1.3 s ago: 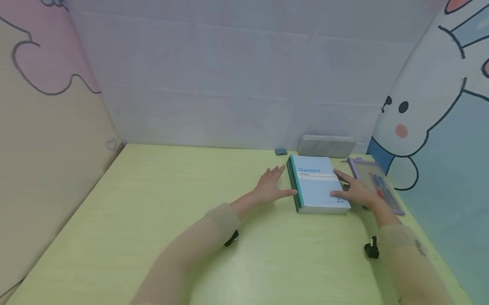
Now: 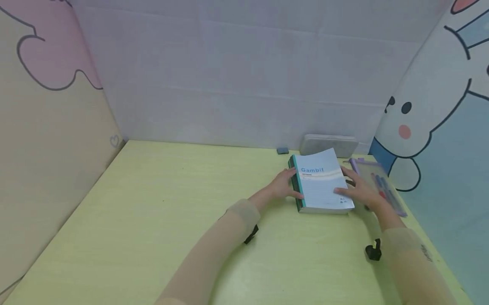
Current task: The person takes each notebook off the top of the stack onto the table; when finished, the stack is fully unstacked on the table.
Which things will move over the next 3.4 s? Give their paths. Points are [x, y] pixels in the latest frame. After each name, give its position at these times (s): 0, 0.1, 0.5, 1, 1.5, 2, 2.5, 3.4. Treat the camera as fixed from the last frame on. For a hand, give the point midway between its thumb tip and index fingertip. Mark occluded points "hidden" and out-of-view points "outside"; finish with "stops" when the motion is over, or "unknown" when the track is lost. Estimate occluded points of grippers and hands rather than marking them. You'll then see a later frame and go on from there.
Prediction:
blue notebook: [322, 180] [324, 179] [320, 176] [306, 173] [283, 174] [262, 178] [257, 184] [255, 184]
left hand: [299, 182] [299, 182] [295, 179] [281, 170] [261, 169] [243, 173] [238, 178] [250, 174]
right hand: [337, 177] [339, 173] [337, 167] [319, 167] [296, 171] [274, 176] [269, 183] [282, 172]

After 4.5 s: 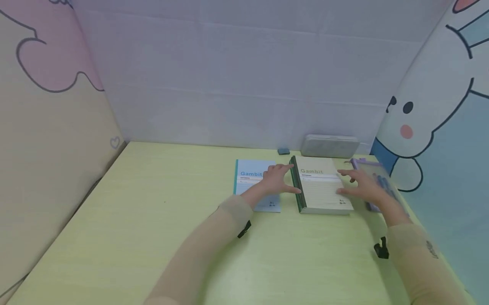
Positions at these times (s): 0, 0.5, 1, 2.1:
cream notebook with black spine: [322, 182] [322, 182] [322, 181] [309, 172]
left hand: [296, 177] [299, 180] [299, 181] [286, 169]
right hand: [336, 181] [336, 182] [335, 181] [322, 167]

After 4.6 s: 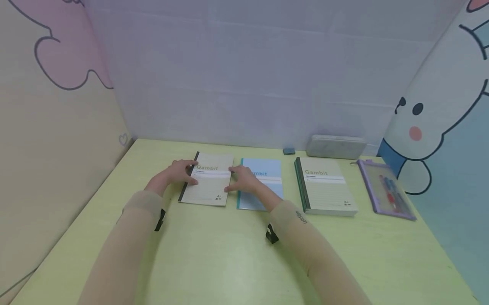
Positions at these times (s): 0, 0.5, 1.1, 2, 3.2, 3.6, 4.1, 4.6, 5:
cream notebook with black spine: [326, 183] [326, 183] [326, 183] [326, 183] [326, 183] [325, 183] [325, 182] [322, 178] [314, 172]
left hand: [196, 171] [198, 171] [215, 155] [265, 154] [304, 184] [302, 185] [307, 183] [304, 178] [293, 171]
right hand: [225, 178] [228, 177] [258, 157] [341, 163] [339, 182] [337, 184] [336, 183] [333, 181] [326, 173]

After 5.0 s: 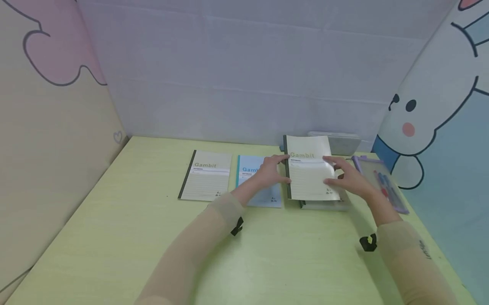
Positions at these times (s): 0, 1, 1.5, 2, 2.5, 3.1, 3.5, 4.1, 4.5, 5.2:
cream notebook with black spine: [311, 168] [268, 146] [233, 147] [201, 149] [182, 159] [163, 173] stops
left hand: [290, 167] [246, 147] [213, 143] [183, 144] [166, 153] [148, 168] [144, 170] [144, 168] [157, 159] [196, 150]
right hand: [323, 169] [284, 148] [252, 154] [219, 156] [199, 166] [179, 179] [176, 182] [176, 186] [187, 182] [236, 169]

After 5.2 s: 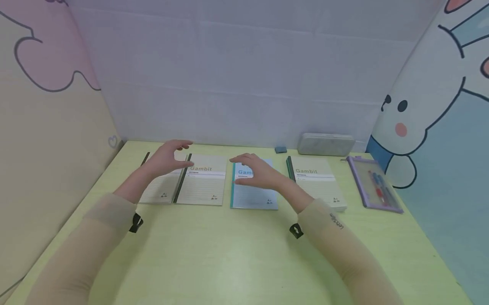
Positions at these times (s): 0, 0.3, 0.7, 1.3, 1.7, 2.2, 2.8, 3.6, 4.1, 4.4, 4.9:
cream notebook with black spine: [316, 181] [316, 181] [316, 181] [316, 181] [316, 181] [316, 181] [317, 181] [319, 179] [310, 175] [297, 171] [268, 172]
left hand: [191, 153] [221, 155] [261, 164] [294, 179] [302, 185] [300, 185] [298, 184] [304, 182] [291, 170] [277, 164] [249, 163]
right hand: [232, 171] [266, 167] [306, 167] [330, 176] [330, 182] [329, 184] [328, 185] [329, 181] [321, 174] [311, 171] [290, 172]

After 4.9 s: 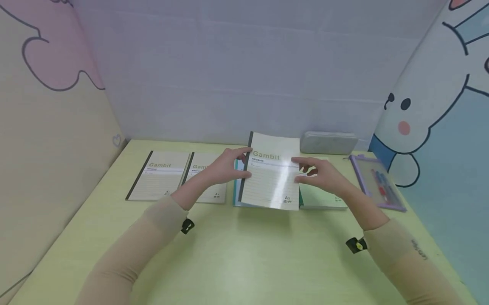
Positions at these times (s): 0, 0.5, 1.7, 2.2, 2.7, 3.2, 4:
cream notebook with black spine: [270, 170] [240, 175] [157, 220] [135, 237] [128, 240] stops
left hand: [251, 161] [218, 164] [141, 202] [122, 220] [116, 225] [123, 215] [175, 175]
right hand: [292, 170] [263, 176] [183, 217] [161, 234] [153, 237] [158, 236] [232, 195]

